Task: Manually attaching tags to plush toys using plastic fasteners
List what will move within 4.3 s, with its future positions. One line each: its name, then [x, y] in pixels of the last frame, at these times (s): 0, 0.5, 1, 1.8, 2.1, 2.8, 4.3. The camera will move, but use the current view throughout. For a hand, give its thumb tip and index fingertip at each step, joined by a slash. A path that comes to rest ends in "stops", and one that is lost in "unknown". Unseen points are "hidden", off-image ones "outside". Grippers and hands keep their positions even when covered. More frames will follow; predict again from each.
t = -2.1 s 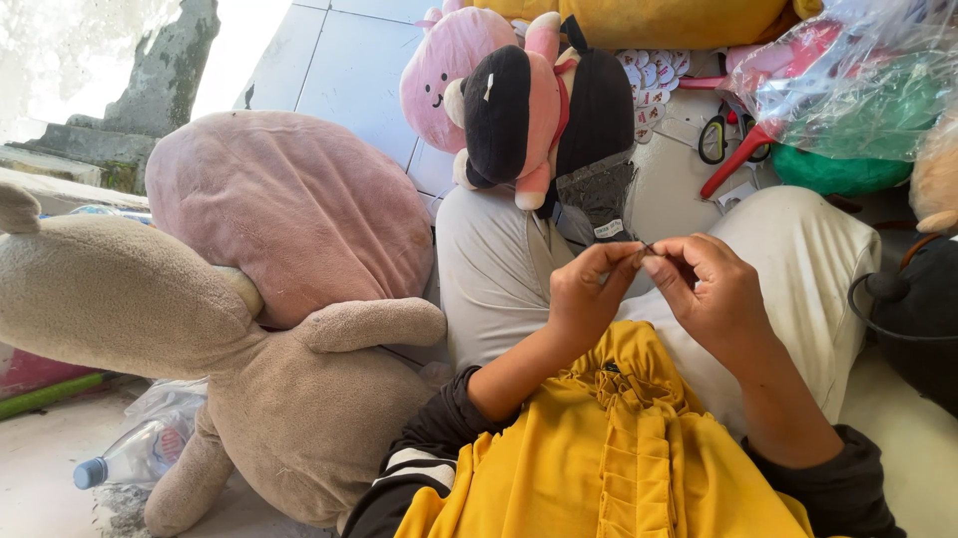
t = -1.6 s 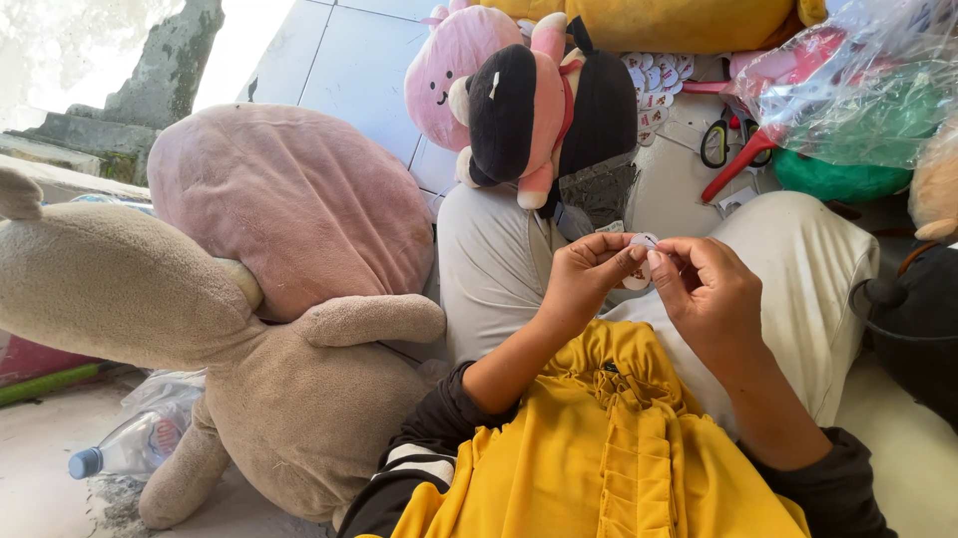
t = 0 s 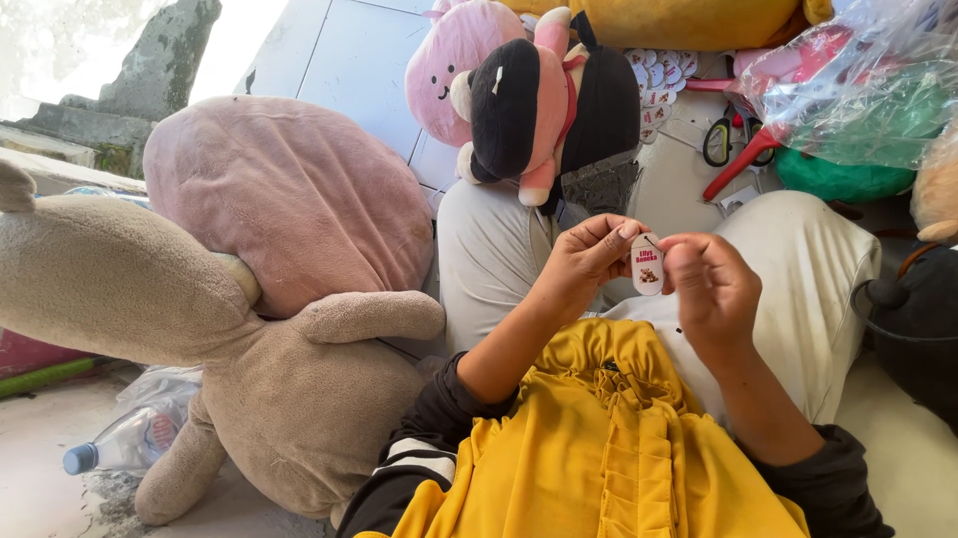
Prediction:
black and pink plush toy: [548, 108] [548, 108] [548, 108] [548, 108] [548, 108] [549, 105] [607, 223]
white oval printed paper tag: [647, 266] [645, 279] [635, 273] [632, 268] [630, 266] [626, 264] hidden
thin black plastic loop fastener: [651, 242] [648, 252] [635, 240] hidden hidden [638, 222] [735, 159]
left hand: [635, 225]/[648, 230] [634, 233]/[641, 244] [615, 218]/[625, 229] [630, 250]/[631, 242] [622, 241]/[623, 233] [538, 113]/[468, 94] [636, 176]/[666, 141]
right hand: [677, 246]/[666, 248] [659, 256]/[653, 252] [647, 267]/[650, 231] [634, 252]/[638, 241] [624, 257]/[624, 248] [637, 236]/[633, 237] [726, 173]/[728, 179]

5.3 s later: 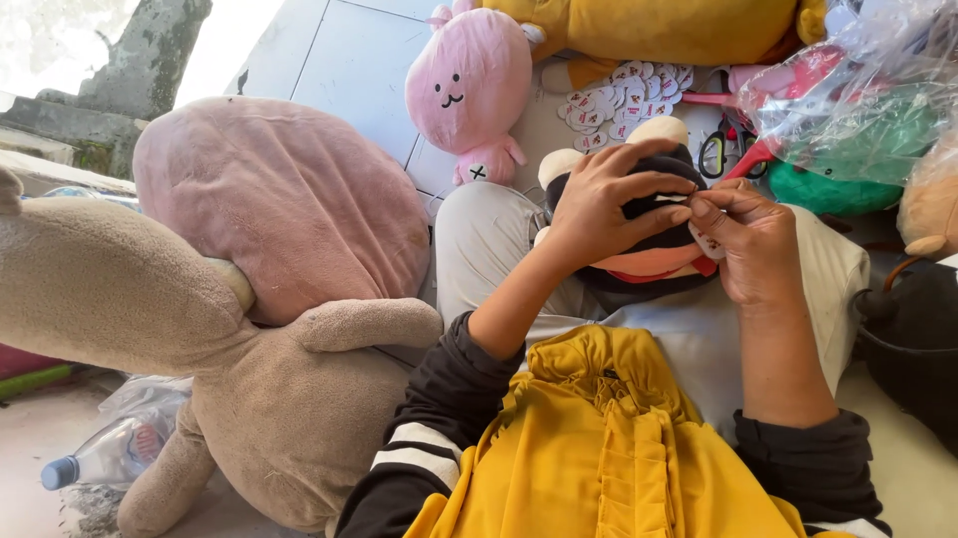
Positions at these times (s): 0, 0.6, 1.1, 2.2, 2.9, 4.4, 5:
white oval printed paper tag: [708, 241] [704, 245] [724, 229] hidden hidden hidden hidden
left hand: [683, 210]/[689, 184] [678, 201]/[673, 197] [682, 208]/[676, 201] [647, 193]/[648, 191] [643, 188]/[642, 201] stops
right hand: [691, 204]/[694, 194] [711, 243]/[710, 214] [691, 203]/[689, 194] [713, 207]/[714, 207] [693, 209]/[691, 203] stops

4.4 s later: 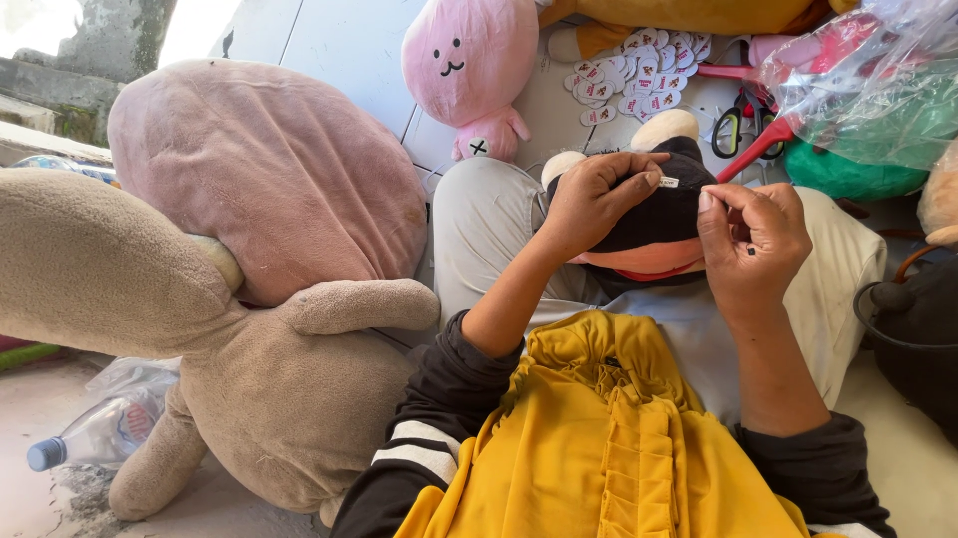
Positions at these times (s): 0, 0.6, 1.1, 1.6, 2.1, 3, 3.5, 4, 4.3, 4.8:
left hand: [655, 173]/[652, 189] [657, 177]/[655, 186] [676, 180]/[673, 166] [672, 180]/[674, 175] [657, 189]/[652, 187] [656, 160]/[662, 162] [663, 156]/[658, 170] [671, 172]/[671, 183] [667, 177]/[666, 188] [667, 178]/[666, 189]
right hand: [712, 192]/[711, 188] [711, 192]/[709, 190] [719, 178]/[718, 181] [709, 185]/[710, 190] [690, 193]/[693, 198] [692, 169]/[698, 168] [706, 160]/[704, 165] [718, 180]/[714, 186] [709, 185]/[706, 190] [707, 185]/[705, 190]

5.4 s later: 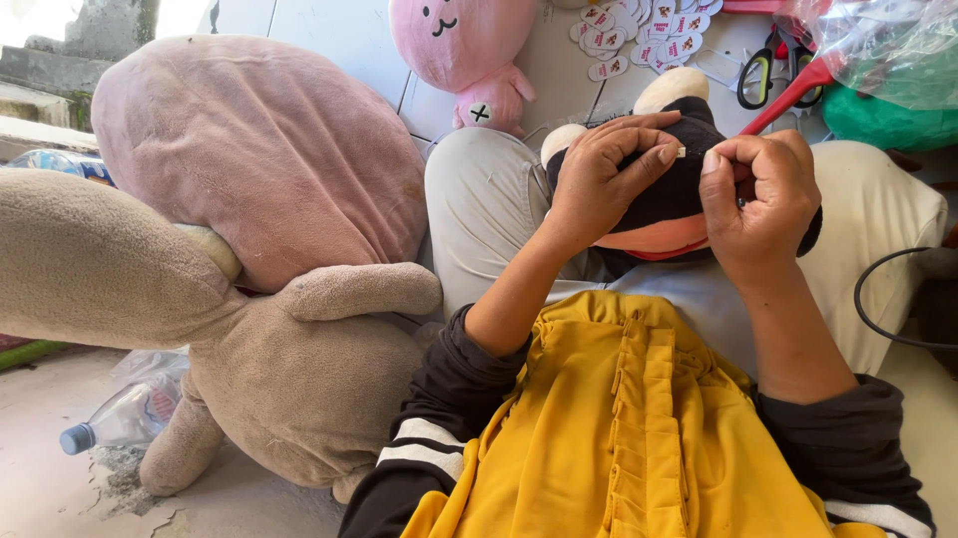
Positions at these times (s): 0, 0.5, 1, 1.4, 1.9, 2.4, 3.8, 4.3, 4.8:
thin black plastic loop fastener: hidden hidden hidden hidden hidden hidden [696, 163] [707, 163] [717, 165]
left hand: [674, 146]/[674, 158] [673, 146]/[676, 153] [672, 146]/[674, 153] [670, 147]/[674, 151] [671, 146]/[673, 153] [672, 150]/[673, 155] [676, 172]/[681, 157] [682, 178]/[676, 157] [690, 174]/[684, 167]
right hand: [720, 151]/[718, 157] [717, 155]/[716, 160] [719, 152]/[717, 158] [717, 153]/[716, 158] [716, 154]/[713, 158] [715, 154]/[712, 158] [703, 154]/[704, 151] [732, 157]/[716, 130] [749, 154]/[743, 130]

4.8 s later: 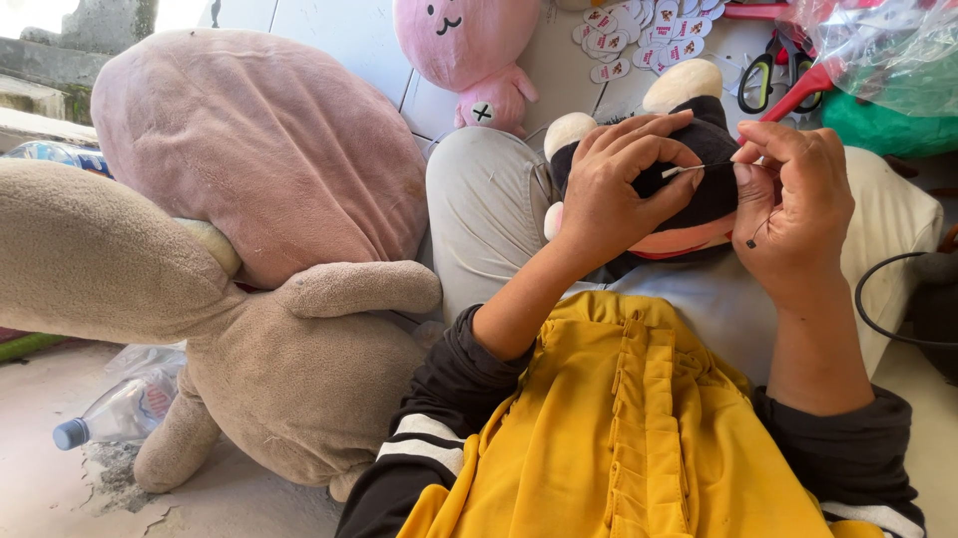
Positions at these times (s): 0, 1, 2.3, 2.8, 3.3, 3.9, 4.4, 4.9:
thin black plastic loop fastener: [721, 164] [725, 170] [712, 176] [705, 176] [705, 173] [706, 173] [707, 173] [706, 158]
left hand: [694, 174]/[688, 167] [697, 181]/[696, 174] [691, 182]/[685, 176] [688, 184]/[685, 172] [667, 183]/[662, 174] [675, 179]/[674, 173] [680, 178]/[676, 170] [653, 167]/[651, 157]
right hand: [753, 154]/[748, 130] [739, 165]/[743, 138] [732, 156]/[718, 170] [713, 163]/[710, 165] [721, 170]/[721, 163] [715, 161]/[708, 164] [709, 171]/[712, 157] [713, 151]/[714, 156]

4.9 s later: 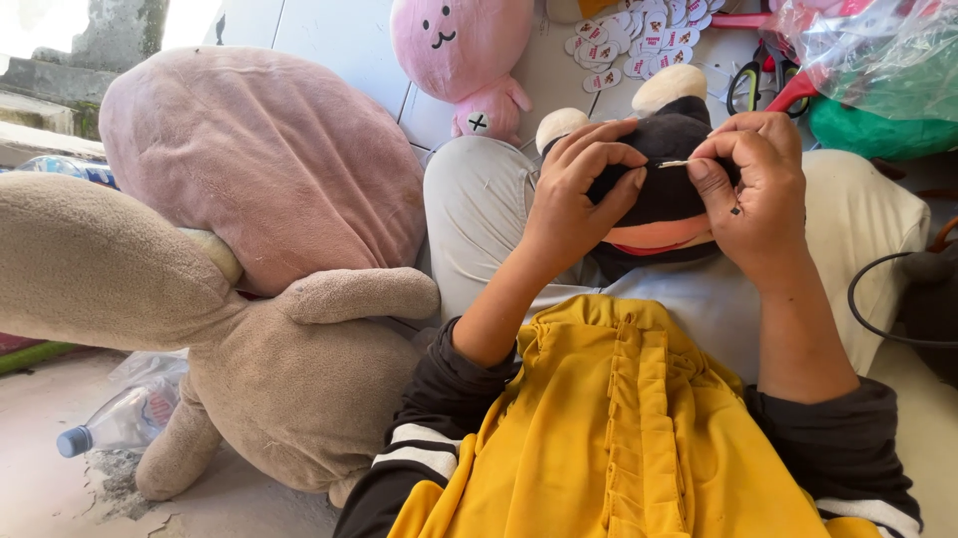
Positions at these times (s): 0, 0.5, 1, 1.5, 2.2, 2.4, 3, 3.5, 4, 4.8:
white oval printed paper tag: hidden hidden hidden hidden hidden hidden hidden [722, 178] [749, 177] hidden
thin black plastic loop fastener: [692, 161] [690, 163] [693, 164] [682, 167] [693, 165] [696, 165] [705, 164] [700, 172] [701, 157] [670, 147]
left hand: [640, 170]/[637, 161] [646, 166]/[647, 163] [641, 166]/[641, 166] [643, 165]/[643, 166] [645, 158]/[646, 157] [652, 160]/[656, 152] [651, 160]/[645, 157] [651, 162]/[653, 158] [654, 159]/[651, 146] [657, 158]/[661, 141]
right hand: [698, 154]/[699, 159] [698, 160]/[699, 160] [701, 161]/[705, 158] [691, 159]/[691, 162] [685, 165]/[686, 165] [687, 167]/[682, 163] [712, 161]/[738, 161] [733, 149]/[728, 142] [708, 155]/[724, 125] [691, 149]/[678, 146]

